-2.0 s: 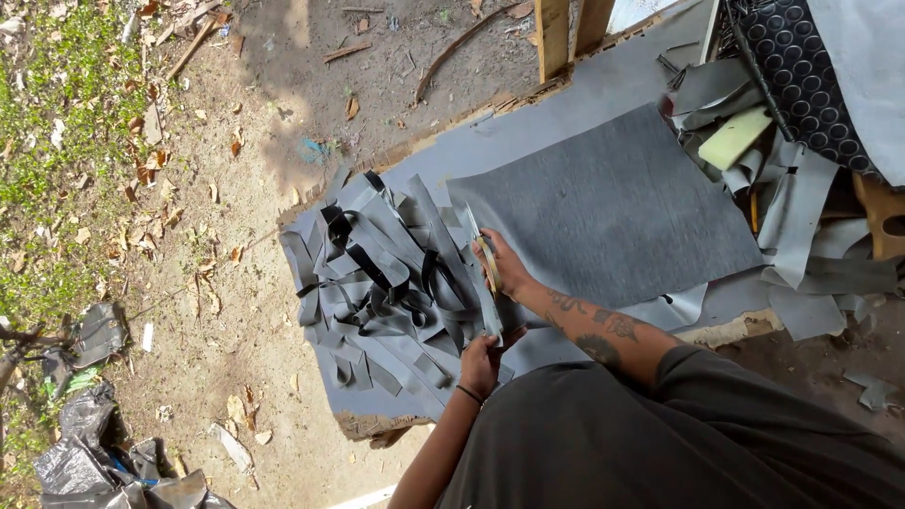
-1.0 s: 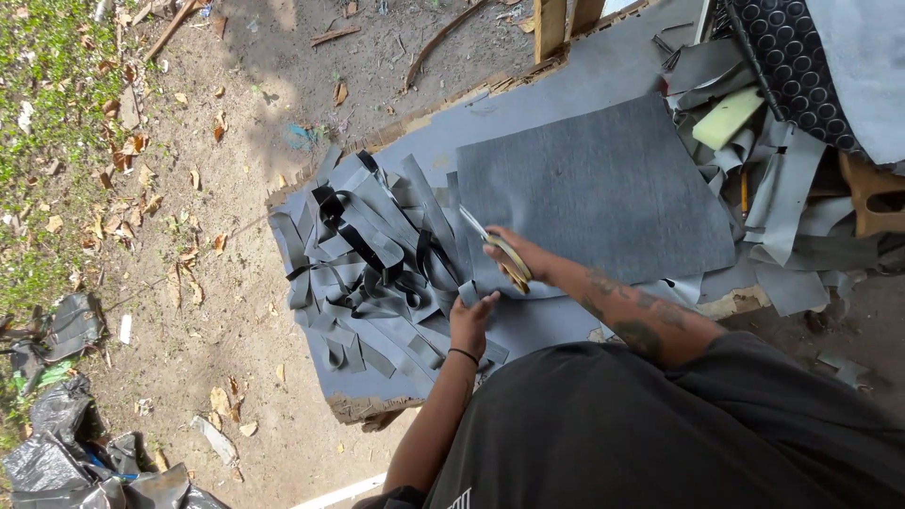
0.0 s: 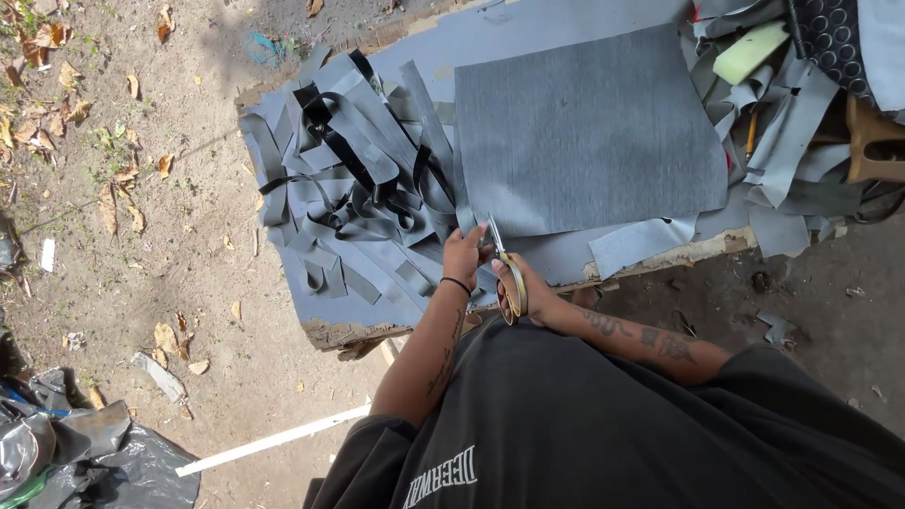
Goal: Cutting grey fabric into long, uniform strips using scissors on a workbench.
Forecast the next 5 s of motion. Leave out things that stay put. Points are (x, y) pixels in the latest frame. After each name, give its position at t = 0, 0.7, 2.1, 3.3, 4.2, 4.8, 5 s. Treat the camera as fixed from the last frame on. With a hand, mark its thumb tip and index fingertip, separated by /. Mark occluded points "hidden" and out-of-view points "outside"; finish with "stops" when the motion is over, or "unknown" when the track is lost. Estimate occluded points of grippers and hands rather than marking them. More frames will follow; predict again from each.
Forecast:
gold-handled scissors: (508, 270) (503, 253) (490, 200) (470, 140) (474, 125) (668, 162) (671, 163)
grey fabric sheet: (583, 137) (584, 143) (578, 143) (579, 130) (586, 144) (538, 162) (544, 165)
grey fabric strip: hidden hidden (462, 200) (457, 182) (457, 171) (416, 171) (416, 171)
left hand: (485, 226)/(483, 229) (484, 230)/(485, 234) (475, 240)/(470, 247) (474, 241)/(468, 254) (473, 249)/(470, 252) (485, 253)/(484, 233) (507, 234)/(506, 225)
right hand: (493, 261)/(493, 260) (495, 242)/(493, 242) (477, 182)/(481, 184) (454, 123)/(459, 129) (455, 114)/(464, 113) (639, 188)/(685, 155) (650, 192)/(687, 157)

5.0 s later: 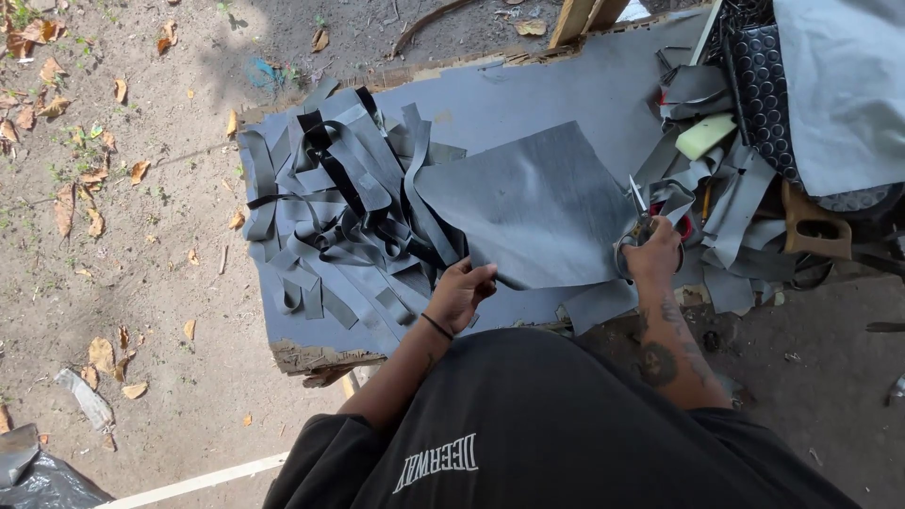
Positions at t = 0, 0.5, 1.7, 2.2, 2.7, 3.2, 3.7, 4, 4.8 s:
gold-handled scissors: (642, 221) (693, 167) (544, 276) (513, 258) (510, 263) (507, 258) (505, 258) (501, 249) (490, 229)
grey fabric sheet: (530, 209) (593, 153) (593, 139) (578, 144) (574, 144) (570, 148) (563, 151) (561, 155) (555, 150)
left hand: (494, 269)/(493, 260) (505, 108)/(503, 104) (508, 224)/(505, 222) (498, 226)/(489, 223) (491, 228)/(483, 226) (488, 224)/(483, 230) (483, 222)/(483, 221) (483, 231)/(485, 227) (470, 244)/(471, 247)
right hand: (623, 244)/(656, 217) (676, 180)/(704, 159) (537, 265)/(532, 274) (503, 247)/(502, 251) (499, 249)/(494, 257) (498, 240)/(490, 250) (498, 240)/(495, 233) (496, 229)/(492, 222) (481, 215)/(483, 207)

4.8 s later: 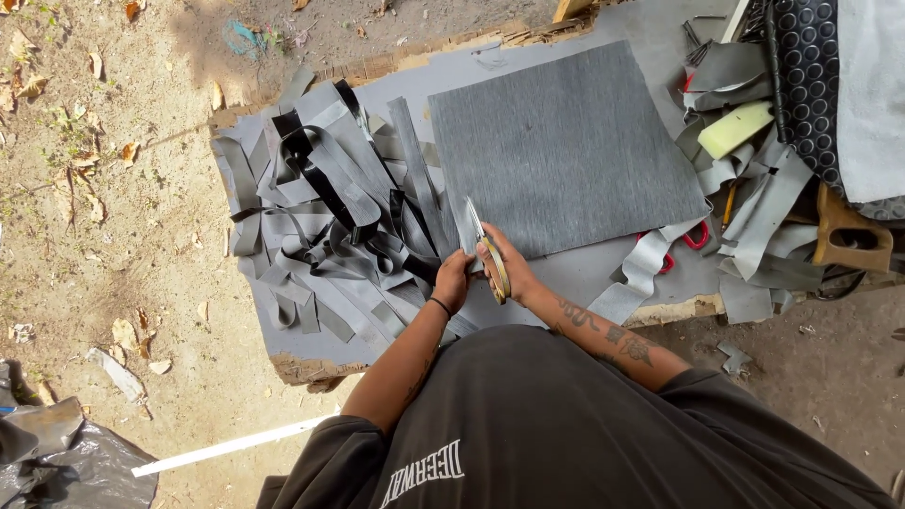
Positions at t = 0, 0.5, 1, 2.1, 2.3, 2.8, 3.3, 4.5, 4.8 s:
gold-handled scissors: (489, 253) (478, 221) (471, 204) (483, 241) (491, 246) (473, 218) (462, 201) (444, 170) (457, 170)
grey fabric sheet: (563, 153) (559, 149) (556, 142) (544, 160) (541, 159) (557, 155) (546, 151) (538, 175) (535, 198)
grey fabric strip: hidden (458, 212) (456, 206) (444, 211) (440, 206) (451, 212) (443, 206) (430, 204) (443, 226)
left hand: (470, 257)/(471, 261) (472, 255)/(469, 258) (470, 254)/(469, 259) (467, 262)/(474, 261) (463, 259)/(474, 250) (463, 271)/(467, 274) (461, 263)/(477, 256) (457, 274)/(467, 263) (467, 296)/(479, 291)
right hand: (479, 241)/(481, 226) (468, 213)/(471, 199) (463, 195)/(468, 180) (475, 223)/(470, 223) (483, 227)/(480, 226) (462, 203)/(463, 195) (448, 190)/(455, 178) (427, 161)/(437, 146) (440, 156)/(447, 147)

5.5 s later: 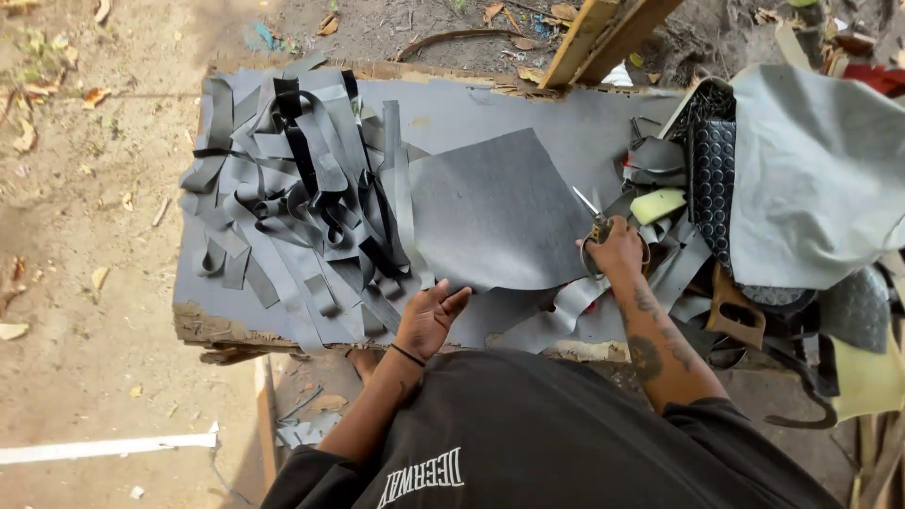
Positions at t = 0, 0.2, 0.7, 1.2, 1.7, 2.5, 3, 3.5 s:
gold-handled scissors: (601, 226) (601, 228) (656, 236) (838, 175) (693, 275) (507, 272) (504, 273) (510, 245)
grey fabric sheet: (498, 215) (508, 211) (564, 243) (656, 138) (597, 184) (587, 185) stops
left hand: (441, 286)/(451, 284) (455, 281)/(461, 265) (520, 270)/(522, 253) (524, 125)/(530, 110) (501, 225)/(491, 219) (497, 234)/(494, 246) (492, 239)/(485, 244) (491, 242)/(487, 251)
right hand: (584, 243)/(611, 224) (597, 240)/(615, 221) (659, 254)/(674, 236) (800, 180)/(849, 178) (669, 266)/(693, 262) (505, 255)/(495, 270) (503, 254)/(496, 262) (508, 230)/(501, 239)

